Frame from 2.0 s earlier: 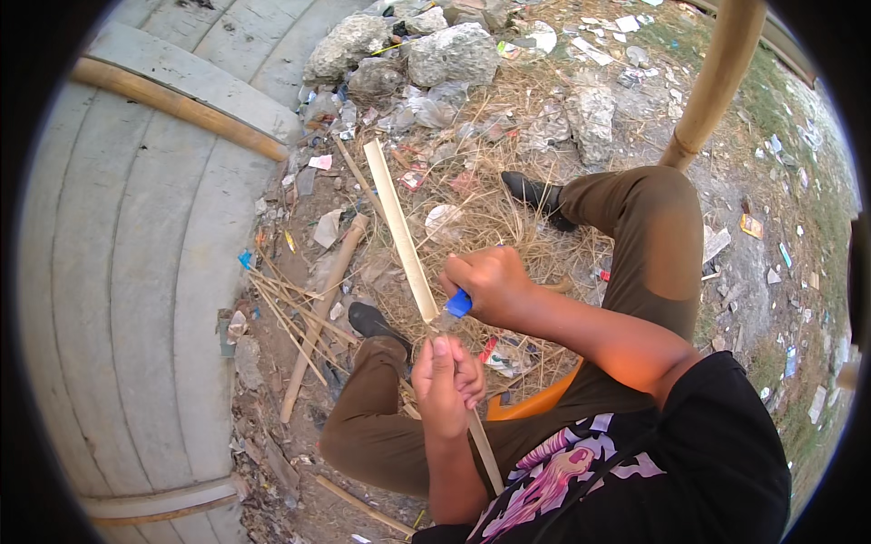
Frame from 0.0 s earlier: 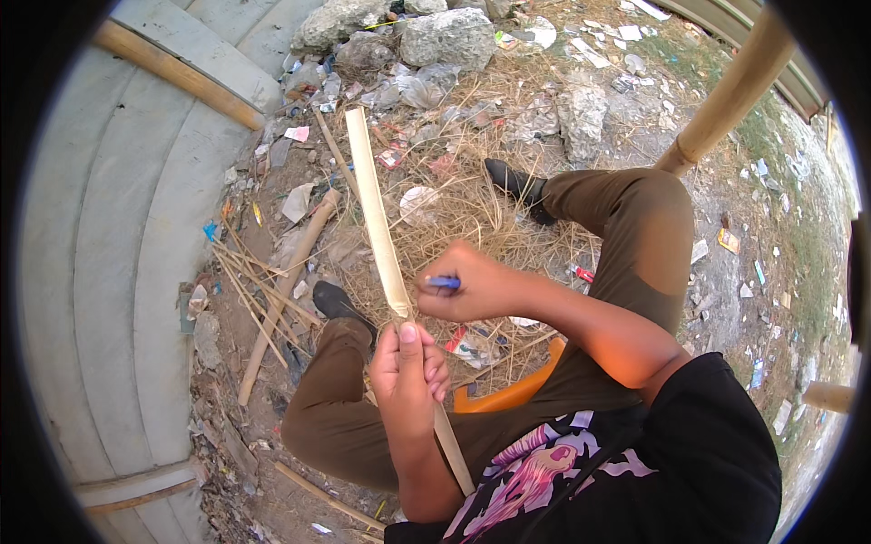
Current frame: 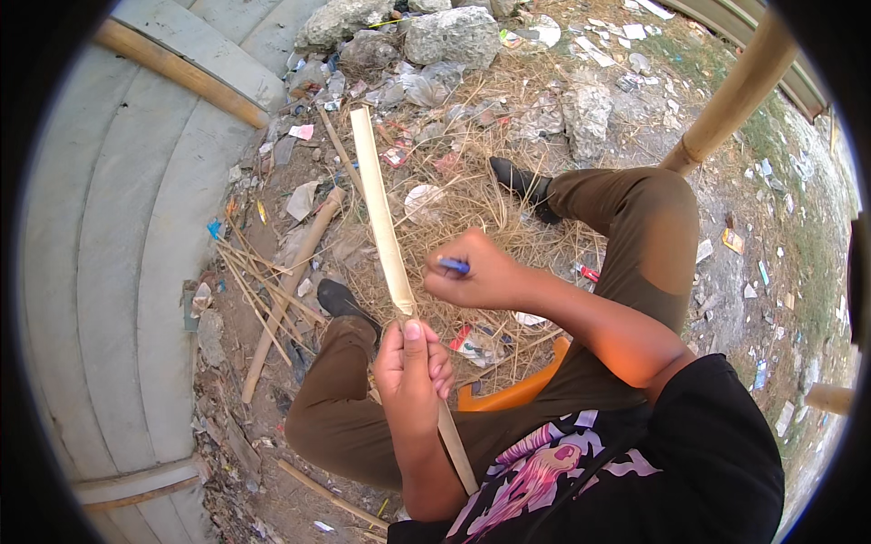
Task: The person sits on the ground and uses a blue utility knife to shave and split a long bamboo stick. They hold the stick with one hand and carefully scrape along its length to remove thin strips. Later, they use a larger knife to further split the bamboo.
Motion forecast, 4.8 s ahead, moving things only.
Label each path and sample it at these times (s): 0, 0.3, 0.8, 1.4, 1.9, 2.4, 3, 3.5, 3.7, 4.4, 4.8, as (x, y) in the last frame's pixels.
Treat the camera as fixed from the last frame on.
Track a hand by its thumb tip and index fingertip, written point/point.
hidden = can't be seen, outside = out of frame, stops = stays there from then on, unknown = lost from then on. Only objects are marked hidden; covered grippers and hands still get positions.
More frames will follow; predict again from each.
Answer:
long split bamboo strip: (407, 313) (410, 309) (437, 305) (384, 312) (419, 299) (460, 301) (510, 303) (422, 300) (433, 292) stops
blue utility knife: (455, 267) (439, 288) (463, 272) (469, 227) (440, 280) (447, 246) (448, 266) (450, 283) (457, 273) (454, 255) (453, 273)
left hand: (408, 321)/(428, 340) (414, 318)/(432, 337) (442, 315)/(457, 340) (387, 319)/(411, 340) (422, 309)/(440, 332) unknown
right hand: (430, 279)/(458, 282) (426, 286)/(437, 285) (447, 236)/(459, 255) (436, 231)/(467, 250) (430, 260)/(442, 269) (451, 211)/(459, 224) (501, 149)/(505, 161) (431, 267)/(444, 272) (440, 234)/(457, 252) (443, 244)/(453, 243) (444, 228)/(457, 248)

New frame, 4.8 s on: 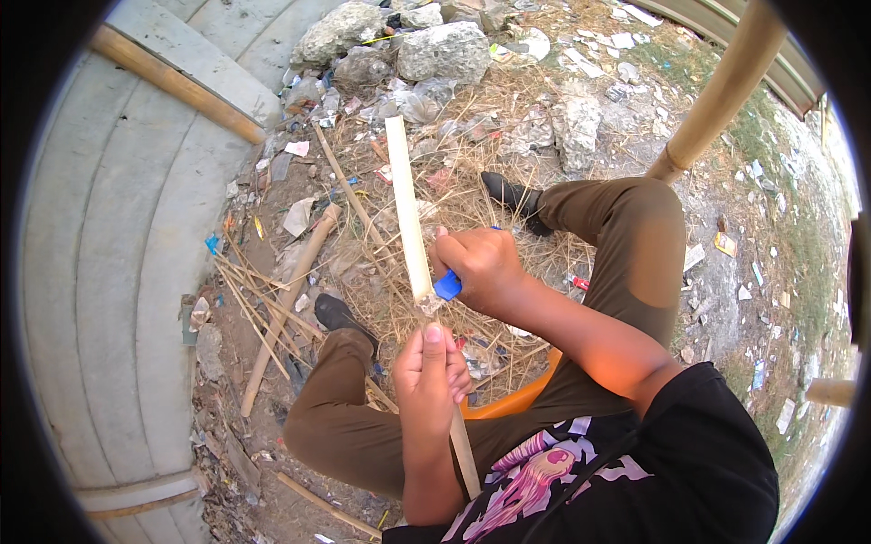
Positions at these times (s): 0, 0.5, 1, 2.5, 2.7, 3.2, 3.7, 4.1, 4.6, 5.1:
long split bamboo strip: (427, 307) (477, 302) (417, 314) (416, 316) (413, 315) (419, 313) (464, 319) (446, 310) (434, 310) (452, 310)
blue utility knife: (448, 286) (497, 148) (430, 289) (446, 258) (435, 286) (435, 284) (483, 178) (460, 221) (441, 277) (451, 226)
left hand: (430, 323)/(451, 349) (474, 328)/(491, 354) (429, 323)/(433, 336) (427, 322)/(430, 335) (426, 329)/(425, 336) (436, 336)/(427, 332) (473, 343)/(470, 344) (452, 322)/(466, 335) (442, 321)/(450, 333) (461, 331)/(464, 339)
right hand: (439, 242)/(452, 262) (489, 152)/(495, 160) (430, 275)/(440, 275) (441, 256)/(455, 253) (438, 281)/(446, 278) (445, 269)/(451, 266) (500, 186)/(503, 188) (444, 226)/(452, 230) (445, 264)/(457, 262) (455, 220)/(465, 221)

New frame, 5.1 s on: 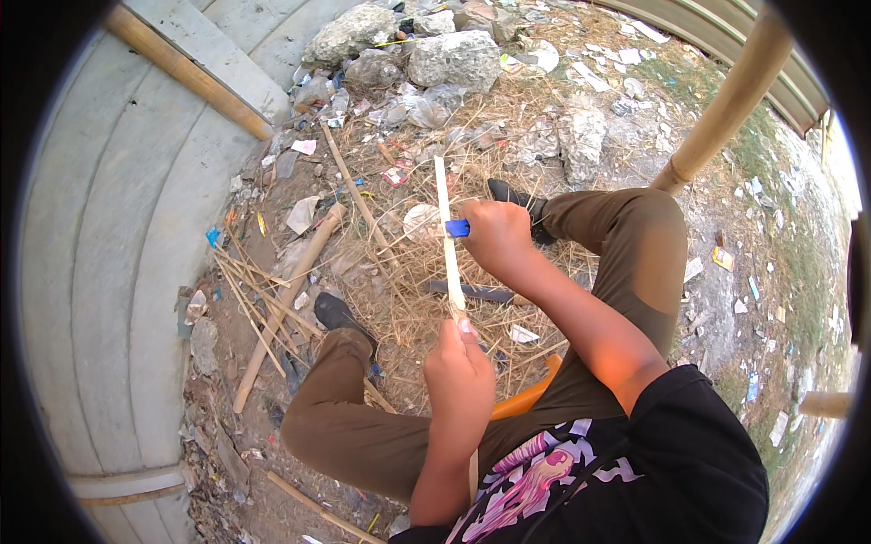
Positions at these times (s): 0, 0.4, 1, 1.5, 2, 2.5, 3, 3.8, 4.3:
long split bamboo strip: (459, 310) (481, 320) (445, 308) (459, 304) (467, 305) (448, 321) (399, 304) (377, 305) (362, 305)
blue utility knife: (459, 228) (492, 174) (462, 277) (474, 237) (494, 214) (475, 212) (417, 271) (388, 231) (379, 281)
left hand: (467, 331)/(469, 339) (486, 353)/(487, 369) (446, 324)/(465, 330) (462, 323)/(480, 350) (466, 319)/(485, 334) (449, 344)/(463, 347) (400, 306)/(418, 320) (371, 311)/(396, 324) (357, 312)/(382, 323)
right hand: (462, 223)/(473, 224) (499, 181)/(508, 189) (438, 273)/(443, 266) (458, 216)/(471, 223) (477, 172)/(480, 205) (434, 207)/(432, 231) (400, 256)/(420, 273) (350, 228)/(374, 244) (357, 259)/(380, 271)

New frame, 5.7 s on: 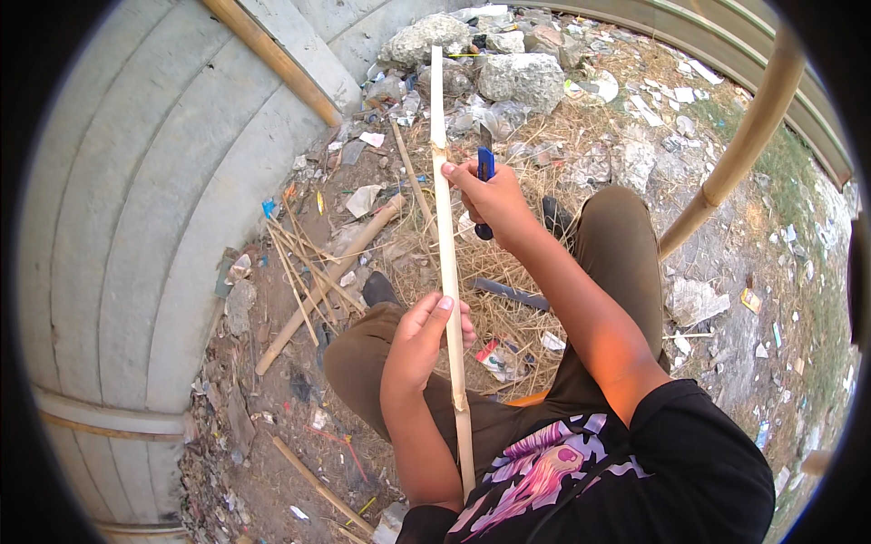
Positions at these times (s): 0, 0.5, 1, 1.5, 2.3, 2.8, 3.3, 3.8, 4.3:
long split bamboo strip: (449, 272) (423, 258) (448, 253) (436, 253) (451, 247) (460, 243) (459, 257) (417, 243) (520, 230)
blue utility knife: (486, 174) (441, 255) (457, 202) (448, 213) (447, 230) (476, 158) (484, 174) (444, 260) (490, 151)
left hand: (448, 297)/(462, 305) (421, 269)/(439, 285) (446, 275)/(465, 291) (438, 285)/(457, 301) unknown
right hand: (450, 165)/(456, 186) (427, 229)/(447, 251) (454, 185)/(467, 210) (438, 195)/(453, 218) (440, 203)/(460, 229) (462, 148)/(475, 178) (448, 165)/(444, 192) (429, 254)/(440, 258) (480, 151)/(492, 164)

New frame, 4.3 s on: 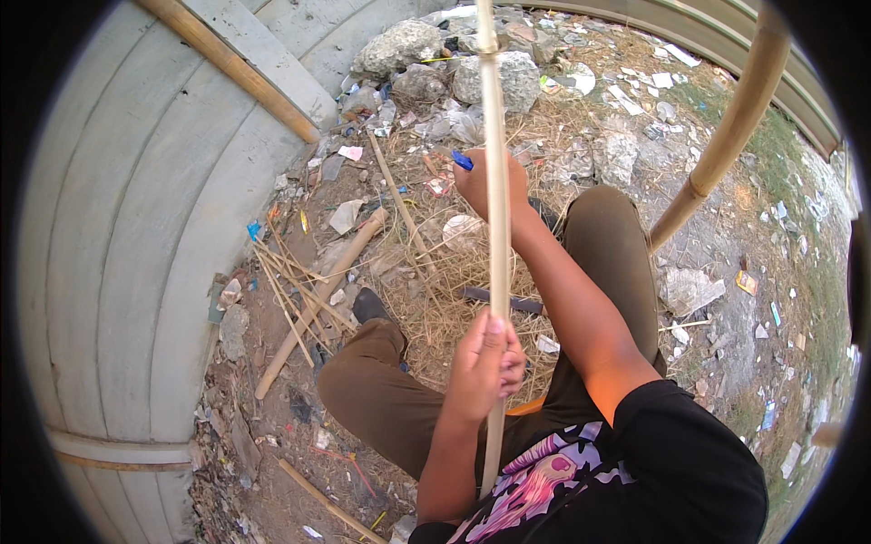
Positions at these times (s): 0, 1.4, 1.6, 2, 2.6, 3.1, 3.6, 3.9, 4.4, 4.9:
long split bamboo strip: (499, 245) (403, 239) (407, 232) (426, 226) (462, 234) (372, 257) (366, 254) (368, 253) (397, 241) (443, 227)
blue utility knife: (464, 162) (437, 237) (435, 210) (433, 151) (458, 99) (420, 276) (411, 270) (406, 262) (413, 208) (438, 117)
left hand: (498, 318)/(510, 340) (426, 316)/(447, 341) (435, 314)/(455, 339) (442, 305)/(460, 327) (469, 313)/(484, 337) (392, 304)/(412, 320) (390, 301)/(412, 320) (390, 301)/(415, 321) (417, 295)/(440, 317) (456, 294)/(475, 324)
right hand: (454, 163)/(468, 175) (422, 217)/(437, 225) (421, 197)/(434, 200) (414, 155)/(435, 163) (441, 109)/(454, 120) (409, 274)/(417, 269) (401, 253)/(411, 257) (395, 241)/(406, 246) (399, 207)/(406, 202) (420, 126)/(438, 133)

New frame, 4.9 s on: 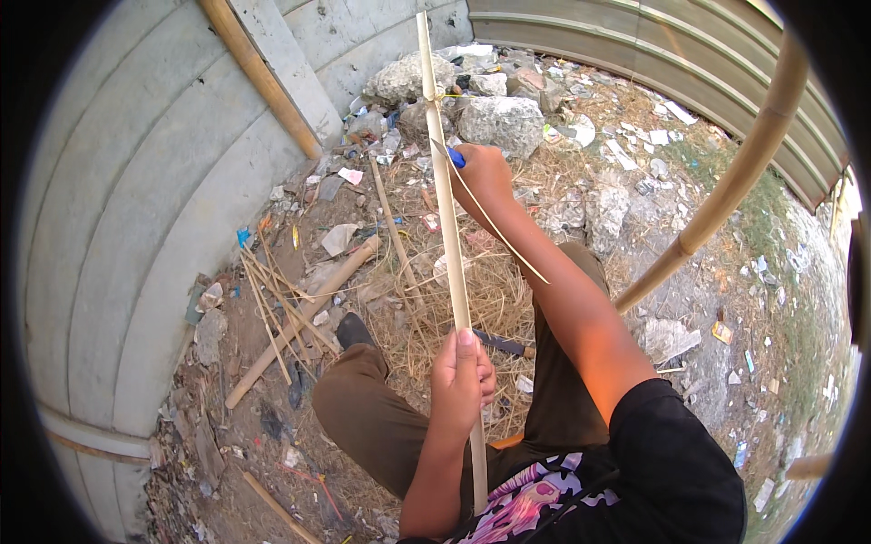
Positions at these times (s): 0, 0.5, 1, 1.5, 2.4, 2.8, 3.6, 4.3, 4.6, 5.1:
long split bamboo strip: (453, 265) (439, 262) (418, 277) (449, 275) (452, 264) (456, 278) (398, 262) (404, 270) (394, 264) (408, 274)
blue utility knife: (456, 158) (438, 126) (438, 271) (460, 222) (482, 203) (484, 173) (419, 265) (419, 253) (418, 263) (417, 244)
left hand: (460, 330)/(474, 359) (449, 330)/(463, 357) (428, 321)/(443, 338) (454, 323)/(467, 346) (459, 319)/(474, 338) (469, 339)/(476, 353) (412, 305)/(437, 327) (417, 317)/(440, 343) (410, 319)/(435, 344) (420, 322)/(445, 347)
right hand: (438, 163)/(453, 173) (426, 143)/(437, 149) (424, 270)/(436, 271) (447, 229)/(458, 236) (466, 164)/(465, 203) (454, 161)/(460, 182) (402, 248)/(415, 261) (411, 240)/(426, 253) (408, 247)/(424, 259) (412, 232)/(426, 246)

